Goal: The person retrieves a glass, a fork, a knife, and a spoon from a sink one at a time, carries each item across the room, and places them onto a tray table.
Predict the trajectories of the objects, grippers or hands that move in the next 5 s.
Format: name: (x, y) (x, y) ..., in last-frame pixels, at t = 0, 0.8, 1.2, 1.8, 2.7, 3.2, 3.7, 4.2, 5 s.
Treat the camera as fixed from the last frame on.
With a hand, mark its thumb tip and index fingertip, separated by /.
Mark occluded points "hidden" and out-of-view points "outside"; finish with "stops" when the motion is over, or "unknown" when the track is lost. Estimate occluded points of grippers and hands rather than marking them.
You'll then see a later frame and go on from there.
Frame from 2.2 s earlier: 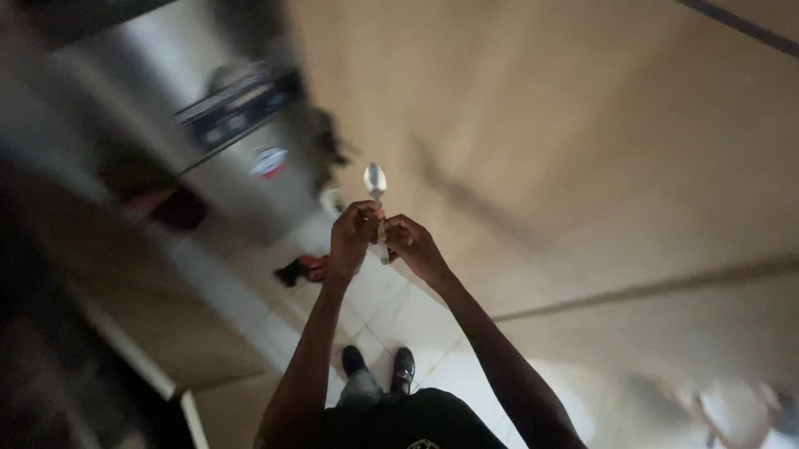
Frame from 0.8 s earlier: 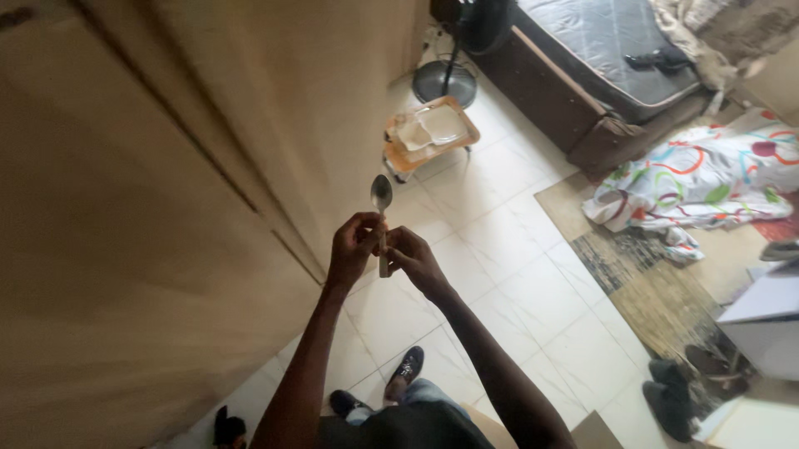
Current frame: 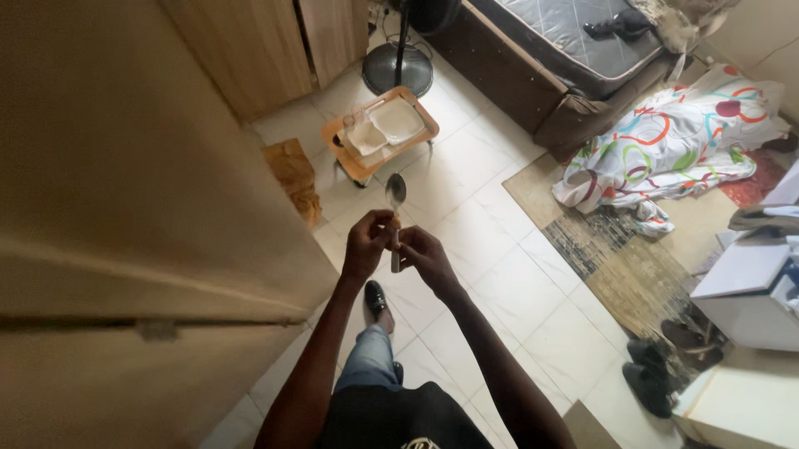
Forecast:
wide-handled metal spoon: (396, 221) (372, 113) (364, 103) (359, 99) (355, 160) (358, 162) (358, 159) (353, 149) hidden
left hand: (395, 223)/(394, 217) (369, 107)/(369, 107) (366, 107)/(362, 108) (363, 103)/(360, 105) (357, 164)/(356, 168) (359, 165)/(357, 165) (357, 164)/(356, 162) (351, 157)/(349, 160) (272, 37)/(275, 31)
right hand: (397, 243)/(395, 240) (376, 128)/(375, 127) (374, 111)/(371, 112) (373, 105)/(372, 110) (366, 173)/(366, 175) (368, 177)/(368, 180) (373, 176)/(373, 177) (374, 166)/(372, 172) outside/(326, 5)

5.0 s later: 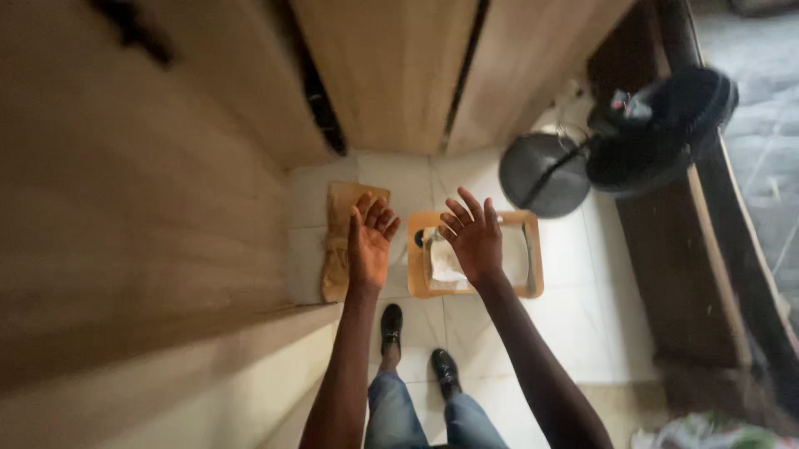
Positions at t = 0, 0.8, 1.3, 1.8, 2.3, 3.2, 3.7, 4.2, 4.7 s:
left hand: (354, 217)/(370, 199) outside outside outside outside outside outside outside outside
right hand: (491, 202)/(460, 191) (345, 323)/(294, 328) outside outside outside outside outside outside outside

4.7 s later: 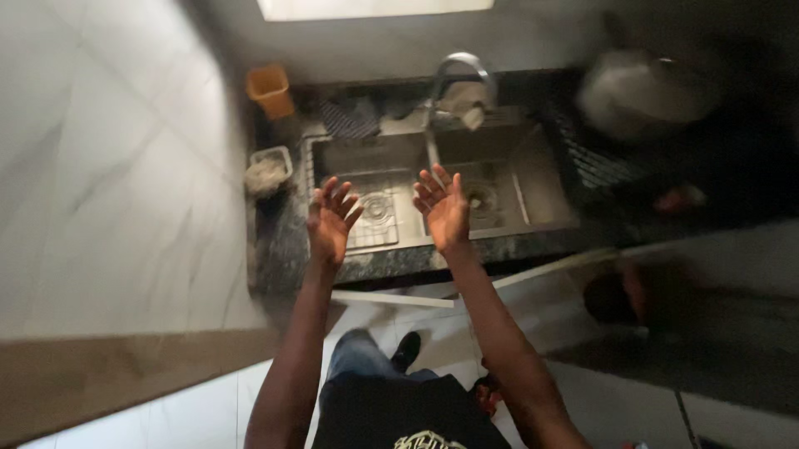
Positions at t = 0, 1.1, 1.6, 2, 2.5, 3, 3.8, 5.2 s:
long thin-handled metal spoon: hidden (337, 210) (341, 217) (342, 198) (430, 187) (540, 254) (599, 393) outside
left hand: (315, 195)/(334, 183) (347, 219)/(339, 222) (347, 229)/(344, 229) (348, 209)/(344, 209) (427, 199)/(425, 201) (526, 266)/(524, 265) (570, 386)/(574, 391) outside
right hand: (458, 178)/(435, 168) (337, 187)/(341, 183) (339, 193)/(339, 190) (343, 177)/(343, 178) (445, 158)/(444, 156) (574, 236)/(574, 232) (654, 412)/(651, 407) outside

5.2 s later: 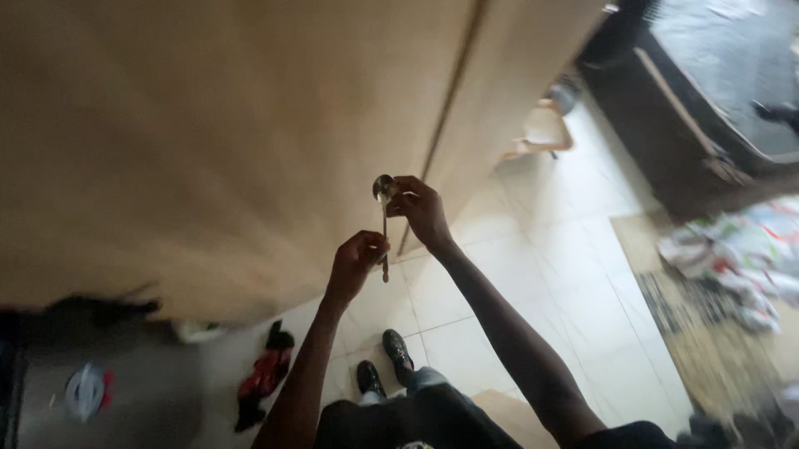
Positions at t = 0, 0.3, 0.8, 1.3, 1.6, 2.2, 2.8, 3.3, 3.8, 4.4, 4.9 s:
long thin-handled metal spoon: (385, 226) (445, 212) (529, 183) (567, 178) (582, 162) (590, 108) (586, 71) (578, 55) (554, 70) (510, 102) (493, 136)
left hand: (387, 244)/(386, 244) (444, 231)/(443, 230) (526, 204)/(523, 201) (561, 199)/(558, 194) (572, 182)/(570, 179) (580, 127)/(580, 125) (581, 91)/(579, 90) (585, 71)/(580, 71) (560, 86)/(554, 86) (513, 117)/(510, 118) (494, 147)/(492, 148)
right hand: (393, 192)/(390, 183) (462, 201)/(457, 191) (528, 222)/(523, 222) (563, 211)/(558, 209) (576, 192)/(571, 191) (585, 134)/(580, 135) (591, 96)/(585, 97) (591, 82)/(585, 81) (565, 94)/(560, 95) (519, 121)/(516, 123) (500, 156)/(498, 156)

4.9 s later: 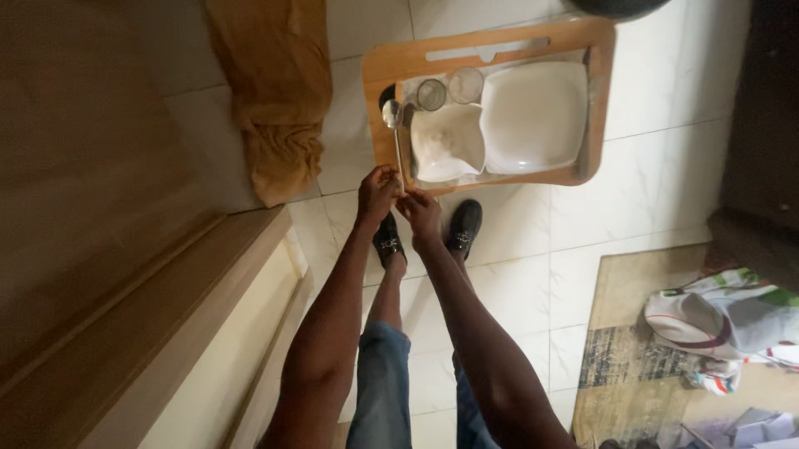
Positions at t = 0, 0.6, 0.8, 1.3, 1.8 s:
left hand: (396, 177)/(396, 170) (395, 164)/(393, 160) (396, 162)/(392, 157) (396, 162)/(393, 158) (392, 133)/(405, 119)
right hand: (406, 197)/(405, 190) (399, 188)/(402, 180) (401, 183)/(401, 178) (410, 189)/(408, 181) (534, 157)/(515, 139)

